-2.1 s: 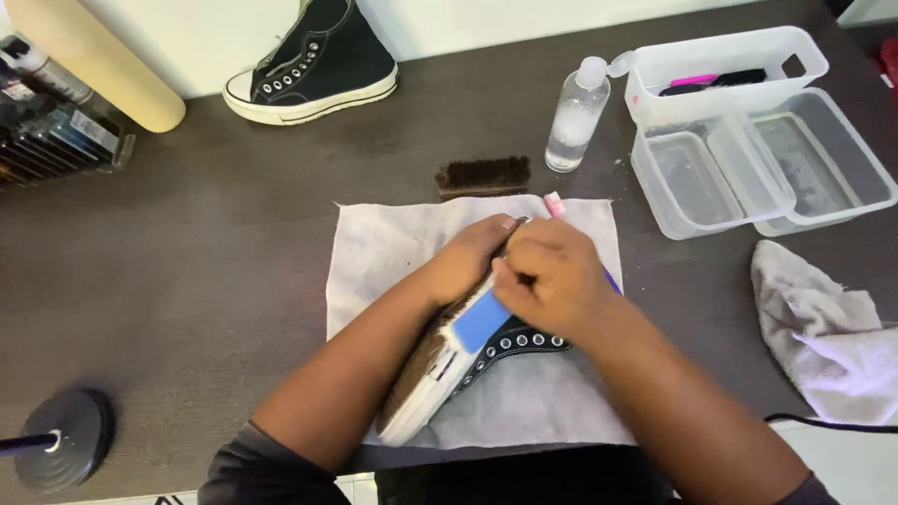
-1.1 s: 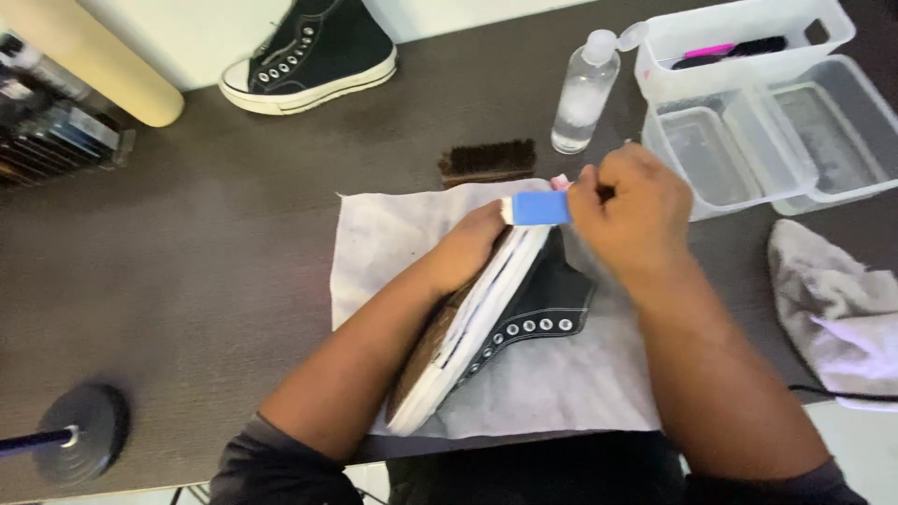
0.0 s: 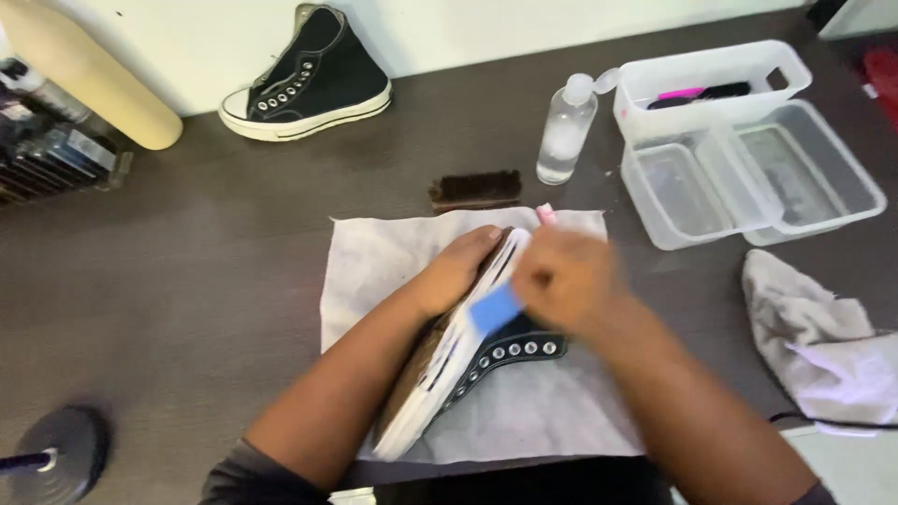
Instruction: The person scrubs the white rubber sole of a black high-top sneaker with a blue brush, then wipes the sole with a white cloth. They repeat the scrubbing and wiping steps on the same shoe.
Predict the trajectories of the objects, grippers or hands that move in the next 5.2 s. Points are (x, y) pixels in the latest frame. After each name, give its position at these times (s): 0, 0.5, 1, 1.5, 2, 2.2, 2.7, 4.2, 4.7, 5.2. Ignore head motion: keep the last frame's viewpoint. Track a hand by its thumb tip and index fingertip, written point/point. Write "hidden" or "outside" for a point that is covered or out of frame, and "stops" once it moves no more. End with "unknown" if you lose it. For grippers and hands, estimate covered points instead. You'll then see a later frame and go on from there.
black high-top sneaker: (460, 345) (473, 333) (474, 333) (459, 343) (454, 346) (474, 335) (461, 338) (478, 330) (460, 340) (455, 336)
blue scrub brush with red handle: (498, 307) (539, 240) (533, 242) (493, 316) (480, 325) (533, 235) (489, 287) (540, 238) (480, 287) (435, 398)
right hand: (515, 260)/(531, 279) (571, 202)/(592, 230) (573, 205)/(588, 236) (504, 269)/(526, 288) (494, 279)/(516, 297) (569, 201)/(586, 233) (520, 254)/(538, 272) (572, 200)/(592, 225) (516, 246)/(533, 273) (448, 342)/(477, 361)

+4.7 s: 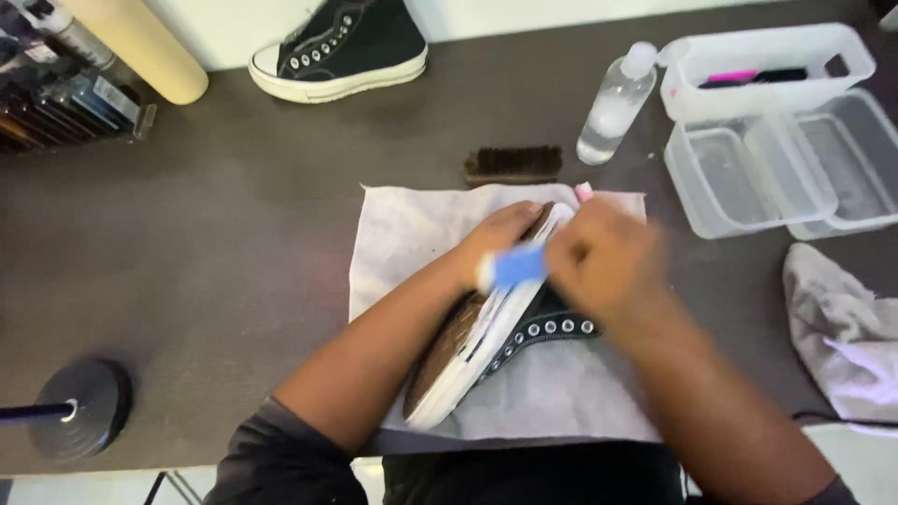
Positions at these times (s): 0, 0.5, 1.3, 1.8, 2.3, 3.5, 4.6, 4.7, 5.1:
black high-top sneaker: (494, 318) (488, 314) (490, 316) (494, 314) (500, 314) (485, 321) (517, 309) stops
blue scrub brush with red handle: (525, 265) (482, 372) (490, 336) (512, 361) (536, 293) (511, 322) (633, 208) (628, 209) (640, 220)
left hand: (541, 205)/(559, 216) (538, 206)/(550, 221) (542, 207)/(555, 222) (547, 205)/(560, 215) (552, 201)/(562, 208) (539, 209)/(555, 221) (550, 198)/(560, 205) (552, 197)/(560, 204) (568, 192)/(557, 198)
right hand: (566, 225)/(581, 254) (499, 317)/(525, 338) (520, 290)/(540, 312) (520, 305)/(539, 320) (563, 257)/(581, 268) (534, 274)/(561, 294) (652, 231)/(659, 208) (646, 233)/(653, 216) (671, 246)/(681, 248)

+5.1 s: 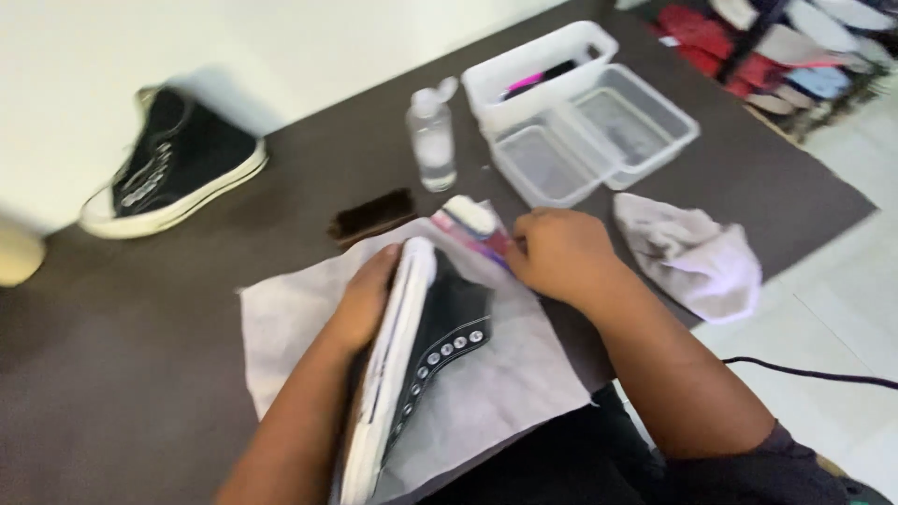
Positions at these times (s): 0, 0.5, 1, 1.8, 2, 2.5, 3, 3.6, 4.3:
black high-top sneaker: (410, 351) (420, 344) (407, 351) (407, 367) (402, 393) (419, 330) (398, 362) (433, 307) (403, 355)
white wiping cloth: (690, 255) (656, 228) (483, 207) (383, 285) (373, 349) (380, 479) (396, 275) (379, 370) (387, 250)
left hand: (398, 234)/(405, 238) (405, 241)/(420, 243) (386, 253)/(416, 251) (401, 247)/(415, 250) (401, 234)/(410, 229) (380, 247)/(403, 240) (381, 247)/(410, 248) (387, 246)/(399, 262) (389, 256)/(408, 243)
right hand: (508, 243)/(521, 240) (651, 254)/(663, 219) (483, 211)/(477, 179) (388, 319)/(368, 297) (374, 380)/(349, 364) (386, 454)/(356, 431) (405, 300)/(366, 271) (403, 461)/(341, 443) (405, 286)/(375, 259)

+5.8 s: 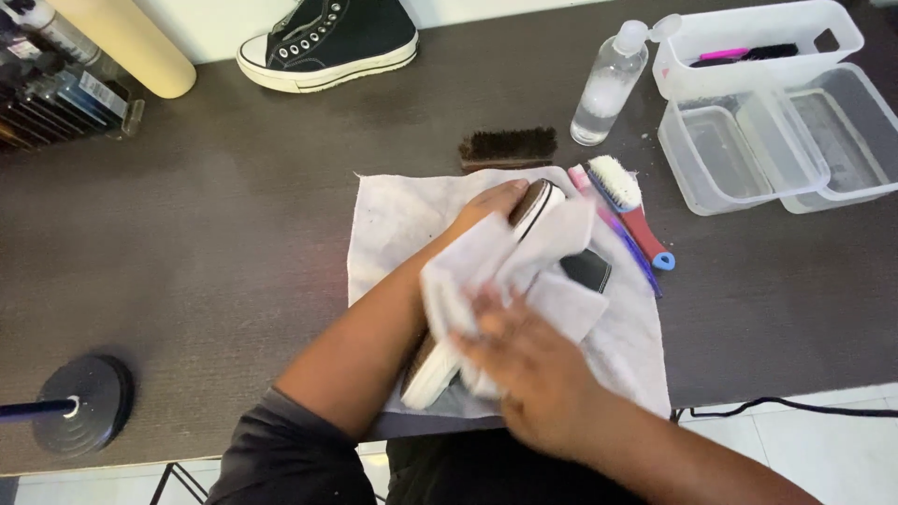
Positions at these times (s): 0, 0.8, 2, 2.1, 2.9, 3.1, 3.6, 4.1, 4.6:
black high-top sneaker: (508, 281) (487, 304) (471, 323) (459, 328) (477, 311) (524, 266) (507, 288) (529, 268) (522, 296)
white wiping cloth: (502, 288) (543, 205) (547, 233) (530, 277) (564, 240) (504, 329) (639, 198) (502, 338) outside
left hand: (519, 179)/(537, 192) (524, 201)/(544, 186) (528, 216)/(533, 188) (534, 222)/(536, 184) (531, 203)/(534, 180) (525, 178)/(541, 190) (528, 181)/(542, 184) (524, 179)/(543, 191) (549, 181)/(557, 214)
right hand: (506, 382)/(457, 336) (551, 255)/(531, 198) (536, 334)/(496, 271) (513, 367)/(478, 320) (542, 305)/(514, 251) (502, 419)/(451, 380) (650, 267)/(647, 202) (531, 413)/(480, 378) outside

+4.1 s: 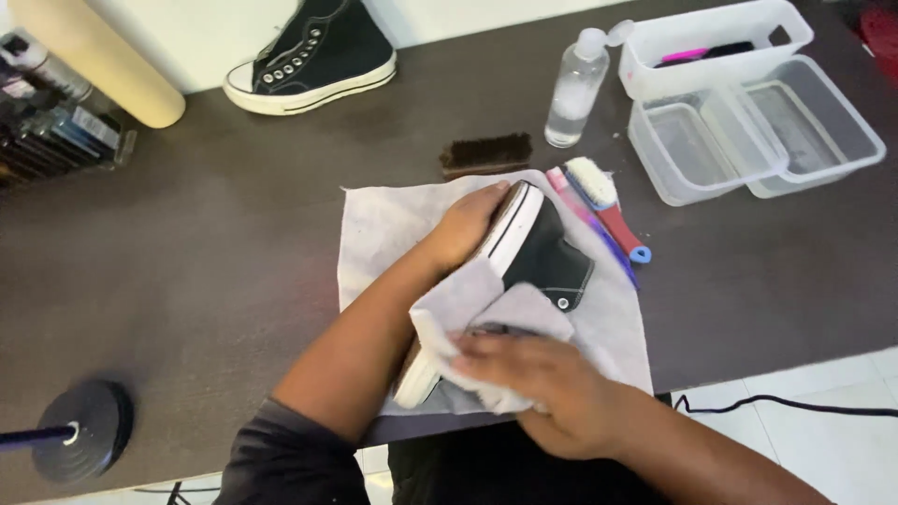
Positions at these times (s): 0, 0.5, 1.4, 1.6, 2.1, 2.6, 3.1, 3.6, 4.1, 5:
black high-top sneaker: (512, 267) (504, 291) (489, 283) (487, 284) (491, 286) (487, 285) (479, 291) (497, 278) (479, 289) (479, 297)
blue scrub brush with red handle: (606, 208) (606, 208) (591, 190) (587, 192) (547, 164) (523, 203) (504, 268) (545, 189) (509, 245) (503, 263)
white wiping cloth: (484, 330) (845, 251) (789, 261) stops
left hand: (501, 181)/(521, 193) (521, 180)/(533, 211) (501, 176)/(512, 179) (498, 180)/(516, 185) (500, 179)/(519, 183) (513, 178)/(524, 179) (516, 173)/(528, 180) (514, 172)/(531, 186) (504, 192)/(512, 182) (508, 182)/(527, 193)
right hand: (512, 395)/(460, 364) outside (590, 228)/(608, 208) (596, 221)/(608, 198) (577, 171)/(562, 155) (541, 202)/(536, 175) (521, 228)/(544, 236) (586, 153)/(605, 184) (534, 205)/(557, 228) (509, 213)/(523, 229)

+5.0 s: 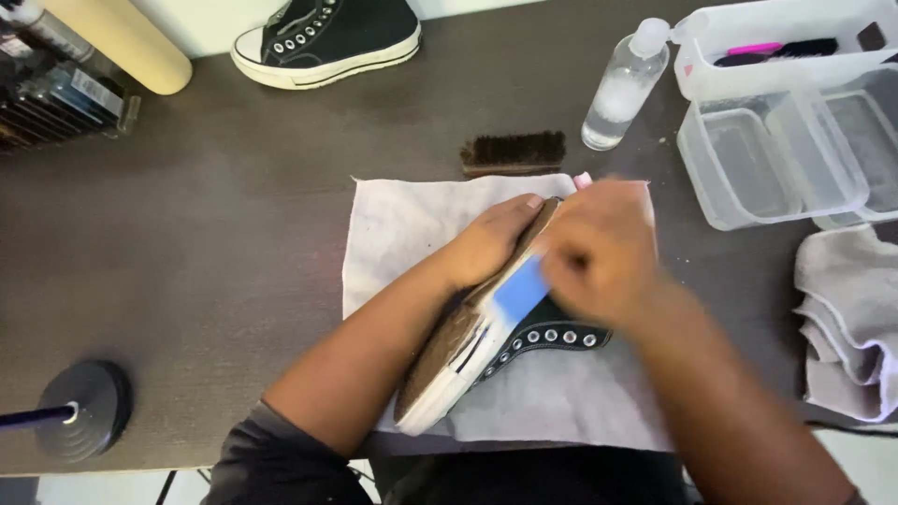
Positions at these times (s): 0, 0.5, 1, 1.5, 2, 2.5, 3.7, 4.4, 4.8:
black high-top sneaker: (494, 323) (502, 311) (480, 320) (484, 310) (489, 315) (509, 308) stops
blue scrub brush with red handle: (523, 289) (549, 247) (499, 320) (484, 381) (535, 293) (578, 207) (568, 213) (578, 216) (579, 216)
right hand: (538, 245)/(551, 263) (579, 195)/(597, 220) (520, 270)/(527, 284) (495, 312)/(509, 330) (550, 240)/(558, 256) (619, 175)/(631, 182) (619, 177)/(625, 200) (631, 178)/(635, 208) (631, 178)/(639, 211)

